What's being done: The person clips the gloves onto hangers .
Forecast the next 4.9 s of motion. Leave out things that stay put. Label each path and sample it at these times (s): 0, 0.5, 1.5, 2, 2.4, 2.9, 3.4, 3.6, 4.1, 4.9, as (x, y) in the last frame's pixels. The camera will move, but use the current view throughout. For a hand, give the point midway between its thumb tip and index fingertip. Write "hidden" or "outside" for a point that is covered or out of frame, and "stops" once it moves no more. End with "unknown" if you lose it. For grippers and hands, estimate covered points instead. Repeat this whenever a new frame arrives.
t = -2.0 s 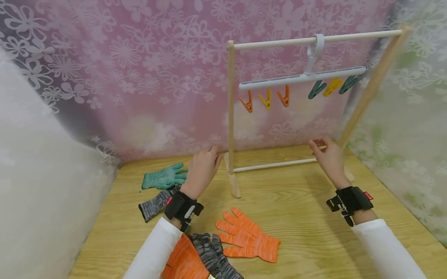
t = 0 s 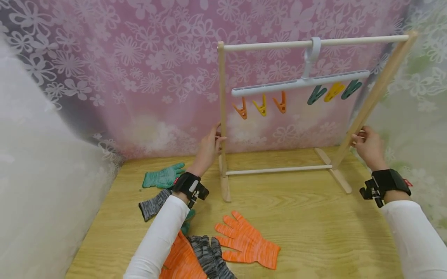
wooden drying rack: (297, 108) (288, 109) (267, 112) (258, 115) (253, 116) (248, 116) stops
pale blue hanger with colored clips: (303, 82) (292, 84) (270, 87) (260, 90) (254, 90) (248, 92) stops
left hand: (227, 129) (217, 132) (197, 136) (188, 141) (184, 143) (179, 144) (178, 144) (178, 144) (178, 144) (168, 143)
right hand: (356, 131) (348, 134) (332, 138) (325, 139) (321, 140) (317, 142) (316, 141) (317, 141) (316, 140) (316, 122)

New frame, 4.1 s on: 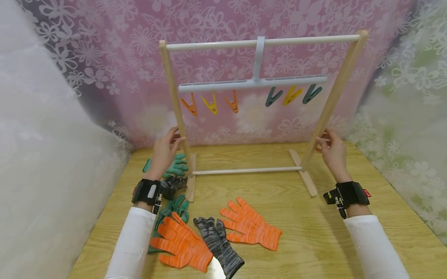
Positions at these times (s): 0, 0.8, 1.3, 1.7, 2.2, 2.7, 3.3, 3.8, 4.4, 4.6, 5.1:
grey and black knit glove: (171, 186) (171, 186) (171, 186) (171, 186) (171, 186) (144, 196) (148, 197) (154, 195) (144, 198) (136, 198) (121, 204)
left hand: (188, 133) (179, 132) (171, 139) (154, 153) (153, 174) (148, 196) (154, 202) (155, 202) (152, 190) (152, 184) (160, 175)
right hand: (320, 133) (321, 113) (230, 112) (199, 116) (194, 104) (186, 106) (185, 109) (190, 113) (196, 118) (198, 119) (200, 122)

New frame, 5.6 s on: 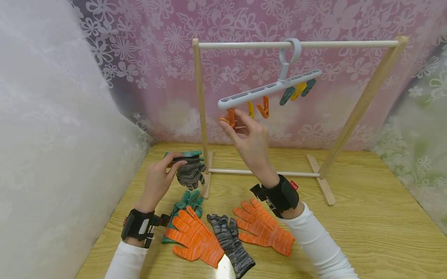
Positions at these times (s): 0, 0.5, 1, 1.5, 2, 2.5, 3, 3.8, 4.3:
grey and black knit glove: (189, 171) (201, 172) (209, 167) (219, 162) (221, 161) (224, 158) (226, 156) stops
left hand: (188, 161) (201, 156) (212, 149) (220, 147) (221, 144) (225, 141) (226, 136) (225, 132) (226, 130)

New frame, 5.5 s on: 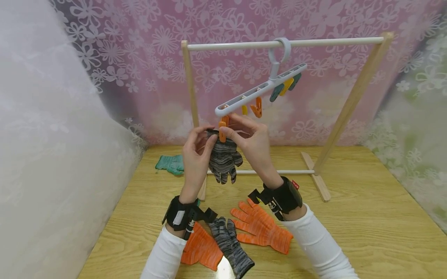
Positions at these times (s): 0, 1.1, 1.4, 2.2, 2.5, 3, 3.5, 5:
grey and black knit glove: (224, 157) (227, 159) (226, 159) (238, 160) stops
orange knit glove: (199, 245) (199, 245) (199, 245) (199, 245) (199, 245) (199, 245) (199, 245) (186, 228)
grey and black knit glove: (229, 246) (229, 246) (229, 246) (229, 246) (229, 246) (229, 246) (229, 246) (218, 227)
green knit glove: (184, 205) (184, 205) (184, 205) (184, 205) (184, 205) (184, 205) (184, 205) (168, 201)
left hand: (218, 132) (221, 143) (221, 142) (215, 141) (206, 142) (196, 152) (203, 182) (187, 211)
right hand: (227, 122) (258, 116) (252, 117) stops

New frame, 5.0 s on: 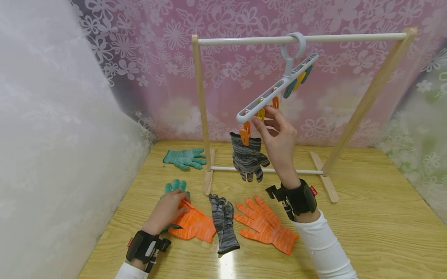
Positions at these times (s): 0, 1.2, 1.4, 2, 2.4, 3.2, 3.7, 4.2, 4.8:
orange knit glove: (191, 222) (192, 218) (192, 218) (193, 218) (195, 213) (205, 191) (212, 177) (220, 165) (226, 158)
grey and black knit glove: (223, 223) (225, 218) (225, 218) (225, 218) (227, 214) (223, 210) stops
left hand: (193, 207) (209, 200) (215, 210) (213, 214) (217, 204) (215, 177) (217, 162) (222, 149) (234, 139)

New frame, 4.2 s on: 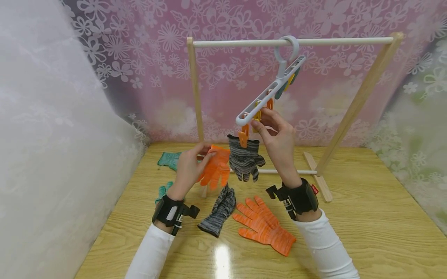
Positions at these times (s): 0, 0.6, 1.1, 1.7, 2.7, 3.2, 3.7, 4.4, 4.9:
orange knit glove: (216, 166) (222, 159) (231, 154) (239, 148) (249, 144) (250, 145) (252, 145) (255, 147) (257, 147)
left hand: (218, 150) (229, 140) (237, 135) (237, 134) (247, 131) (245, 130) (249, 130) (247, 136) (248, 136)
right hand: (258, 116) (257, 116) (256, 115) (256, 114) (259, 113) (259, 116) (260, 117) (282, 108) (276, 104)

